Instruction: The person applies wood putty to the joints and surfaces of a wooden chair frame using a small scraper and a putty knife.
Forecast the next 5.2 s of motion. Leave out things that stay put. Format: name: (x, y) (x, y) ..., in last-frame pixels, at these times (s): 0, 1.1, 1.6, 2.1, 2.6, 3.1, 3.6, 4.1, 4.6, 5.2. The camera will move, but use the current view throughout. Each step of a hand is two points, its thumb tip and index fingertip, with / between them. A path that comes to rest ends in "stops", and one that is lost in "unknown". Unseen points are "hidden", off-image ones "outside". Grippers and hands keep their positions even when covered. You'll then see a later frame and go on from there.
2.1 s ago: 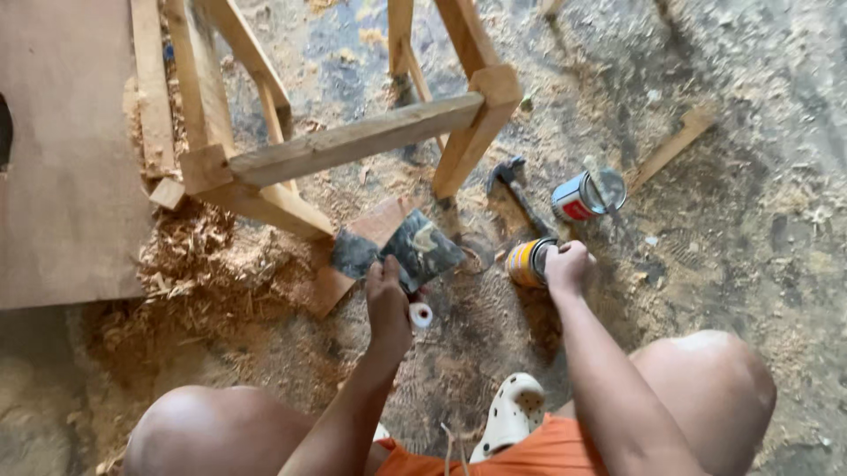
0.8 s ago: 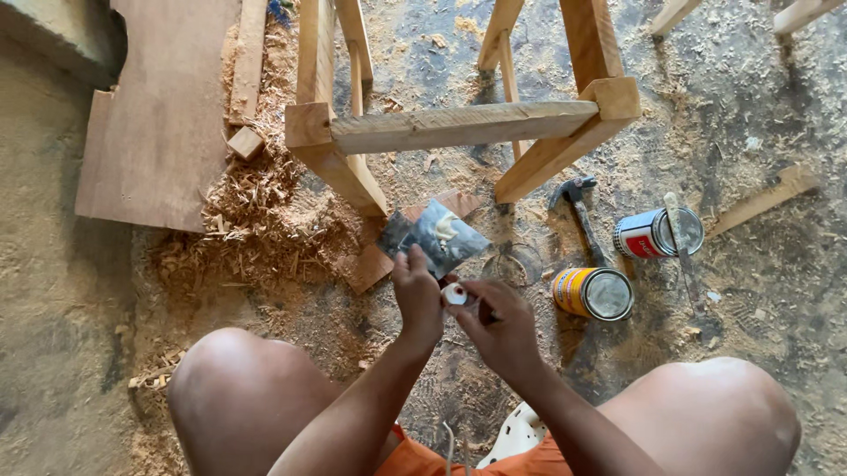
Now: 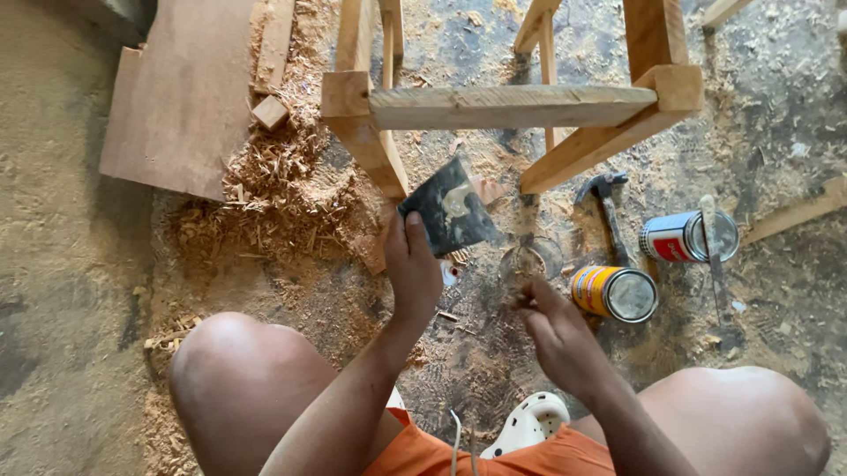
dark square metal scraper: (450, 209) (465, 218) (471, 221) (471, 225) (500, 227) (686, 237) (656, 239) (589, 252) (456, 276) (447, 290)
narrow putty knife with black handle: (523, 301) (512, 297) (512, 297) (512, 302) (552, 302) (745, 283) (752, 283) (675, 285) (522, 275) (525, 306)
small white tube with red tip: (447, 274) (454, 284) (457, 287) (461, 291) (487, 286) hidden hidden hidden hidden hidden
left hand: (414, 215)/(430, 212) (436, 218)/(451, 217) (442, 220)/(454, 214) (445, 222)/(456, 220) (479, 224)/(480, 227) (661, 252)/(659, 251) (640, 242)/(632, 239) (565, 249)/(575, 243) (423, 282)/(448, 268) (413, 290)/(438, 280)
right hand: (525, 308)/(518, 307) (523, 307)/(517, 294) (522, 308)/(520, 298) (522, 309)/(514, 297) (566, 310)/(559, 299) (757, 300)/(754, 282) (766, 301)/(762, 285) (691, 297)/(688, 269) (556, 323)/(532, 280) (548, 347)/(521, 308)

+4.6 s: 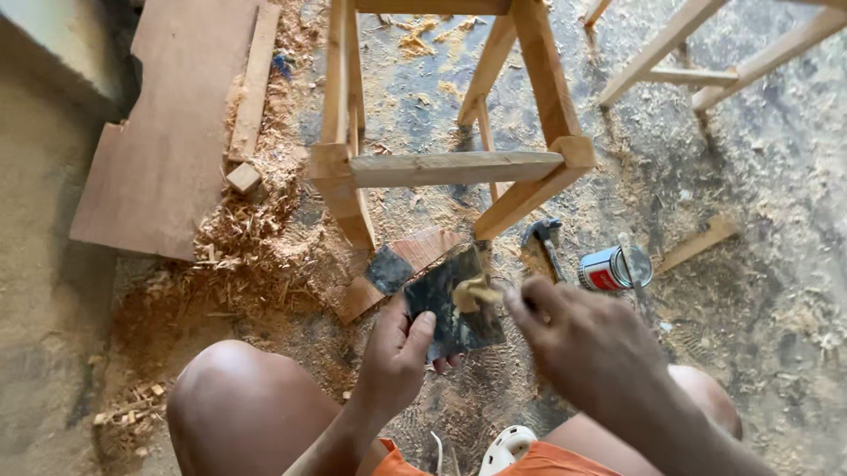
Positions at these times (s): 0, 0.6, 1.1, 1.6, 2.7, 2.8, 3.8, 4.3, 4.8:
dark square metal scraper: (454, 304) (448, 318) (461, 323) (461, 325) (468, 300) (478, 301) hidden hidden hidden
narrow putty knife with black handle: (504, 297) (510, 322) (525, 312) (513, 348) (536, 284) (544, 311) hidden hidden hidden
left hand: (429, 313)/(446, 299) (421, 321)/(439, 311) (432, 320)/(448, 321) (432, 321)/(451, 316) (437, 308)/(454, 299) (442, 304)/(459, 300) unknown
right hand: (536, 331)/(513, 300) (534, 350)/(508, 324) (550, 352)/(525, 326) (544, 363)/(526, 347) (560, 323)/(541, 312) (562, 329)/(554, 342) unknown

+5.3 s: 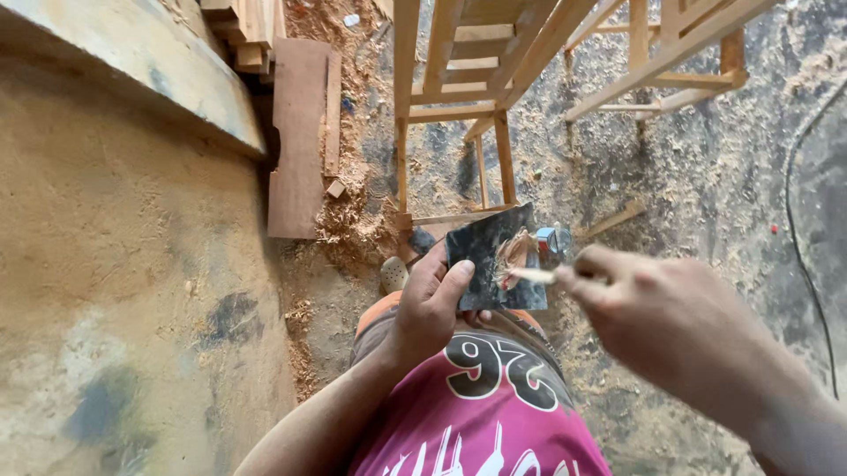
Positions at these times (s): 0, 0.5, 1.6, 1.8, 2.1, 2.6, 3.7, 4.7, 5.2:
dark square metal scraper: (496, 259) (489, 242) (473, 142) (463, 131) (451, 122) (445, 123) (429, 131) (431, 136) (425, 139)
narrow putty knife with black handle: (549, 276) (555, 236) (516, 131) (494, 134) (481, 136) (471, 129) (472, 131) (462, 149) (478, 149)
left hand: (469, 264)/(491, 243) (464, 240)/(484, 225) (452, 148)/(459, 143) (443, 136)/(452, 132) (433, 122)/(442, 120) (428, 123)/(437, 121) (409, 128)/(421, 125) (412, 133)/(421, 134) (408, 134)/(419, 134)
right hand: (599, 290)/(572, 269) (579, 264)/(568, 250) (530, 143)/(522, 140) (507, 141)/(501, 140) (498, 139)/(490, 138) (479, 128)/(477, 134) (484, 138)/(479, 135) (478, 157)/(465, 148) (495, 161)/(482, 147)

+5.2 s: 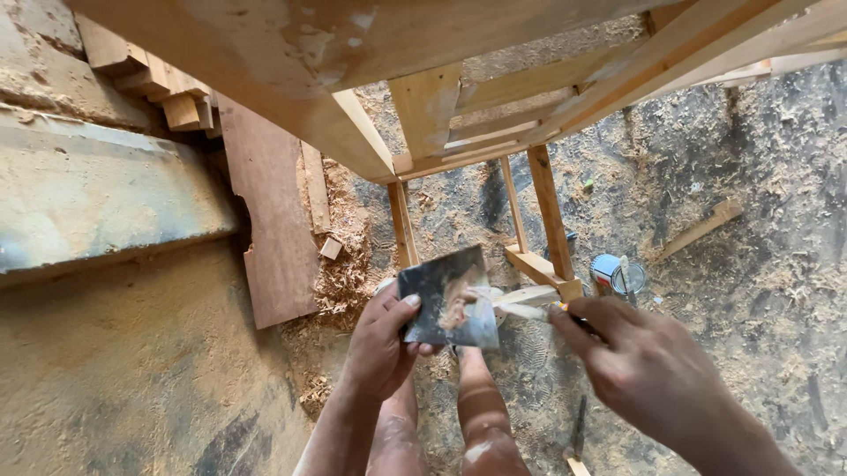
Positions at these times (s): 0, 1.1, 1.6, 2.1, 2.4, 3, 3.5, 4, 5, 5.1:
dark square metal scraper: (447, 299) (460, 315) (448, 295) (455, 294) (456, 283) (424, 270) (431, 273) (436, 278) stops
narrow putty knife with black handle: (544, 315) (513, 311) (545, 322) (501, 329) (508, 333) (479, 182) (466, 174) (465, 168) stops
left hand: (417, 296)/(435, 288) (430, 304)/(450, 294) (418, 295)/(431, 292) (430, 300)/(445, 287) (426, 293)/(442, 283) (406, 282)/(415, 267) (410, 283)/(419, 269) (412, 286)/(423, 272) (418, 287)/(429, 278) (418, 286)/(429, 277)
right hand: (579, 342)/(552, 314) (547, 334)/(524, 321) (565, 340)/(546, 323) (533, 350)/(513, 332) (539, 348)/(520, 332) (488, 198)/(480, 187) (471, 180)/(462, 174) (471, 186)/(467, 191) (472, 180)/(469, 199) (466, 183)/(465, 207)

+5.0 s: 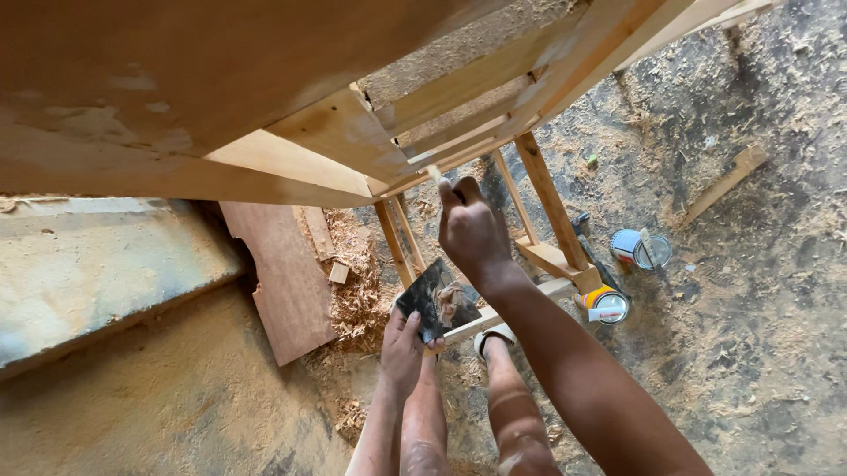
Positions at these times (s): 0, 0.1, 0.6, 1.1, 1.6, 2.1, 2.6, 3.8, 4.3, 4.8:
dark square metal scraper: (434, 301) (435, 300) (435, 299) (436, 300) (433, 298) (406, 283) (353, 302) (332, 290) (345, 307) (351, 308)
narrow putty knife with black handle: (441, 182) (438, 182) (442, 184) (439, 183) (441, 200) (459, 295) (405, 313) (384, 230) (387, 216) (390, 211)
left hand: (414, 312)/(424, 300) (414, 311)/(424, 299) (413, 311)/(424, 300) (413, 312)/(424, 301) (410, 310)/(420, 299) (375, 292)/(389, 272) (333, 307)/(347, 291) (312, 301)/(324, 284) (325, 317)/(337, 299) (329, 320)/(341, 304)
right hand: (446, 198)/(449, 216) (442, 202)/(447, 223) (451, 204)/(448, 202) (446, 203)/(451, 222) (456, 218)/(460, 236) (481, 312)/(468, 298) (427, 323)/(414, 318) (395, 250)/(391, 236) (392, 230)/(387, 218) (395, 226)/(385, 227)

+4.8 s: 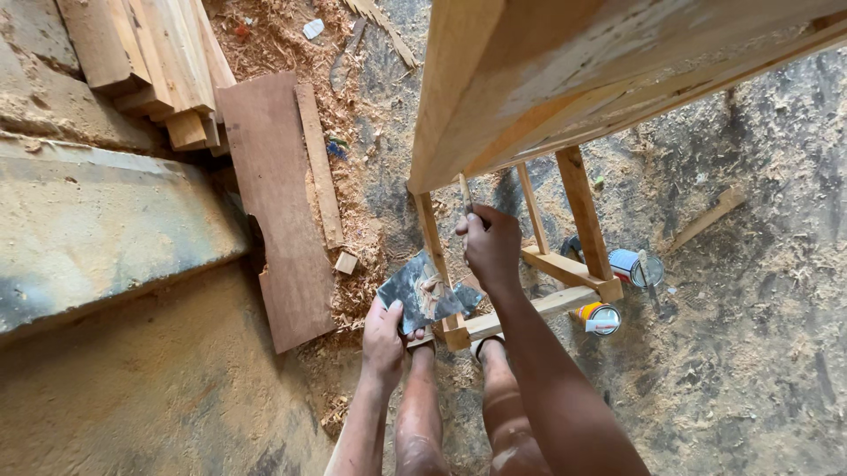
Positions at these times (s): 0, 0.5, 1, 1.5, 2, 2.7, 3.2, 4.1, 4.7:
dark square metal scraper: (418, 291) (421, 296) (424, 297) (426, 297) (429, 296) (426, 289) (476, 282) (474, 284) (465, 257)
narrow putty knife with black handle: (467, 200) (464, 197) (464, 208) (465, 210) (465, 208) (487, 253) (533, 289) (521, 302) (502, 271)
left hand: (396, 301)/(407, 287) (401, 303)/(410, 288) (405, 303)/(414, 288) (407, 302)/(416, 285) (408, 305)/(418, 289) (407, 297)/(420, 283) (451, 288)/(461, 272) (450, 296)/(458, 276) (444, 266)/(453, 254)
right hand: (472, 214)/(459, 214) (471, 212)/(462, 207) (468, 224)/(457, 216) (467, 225)/(454, 222) (466, 222)/(456, 217) (502, 270)/(493, 260) (553, 294)/(542, 289) (538, 304)/(527, 303) (517, 288)/(508, 278)

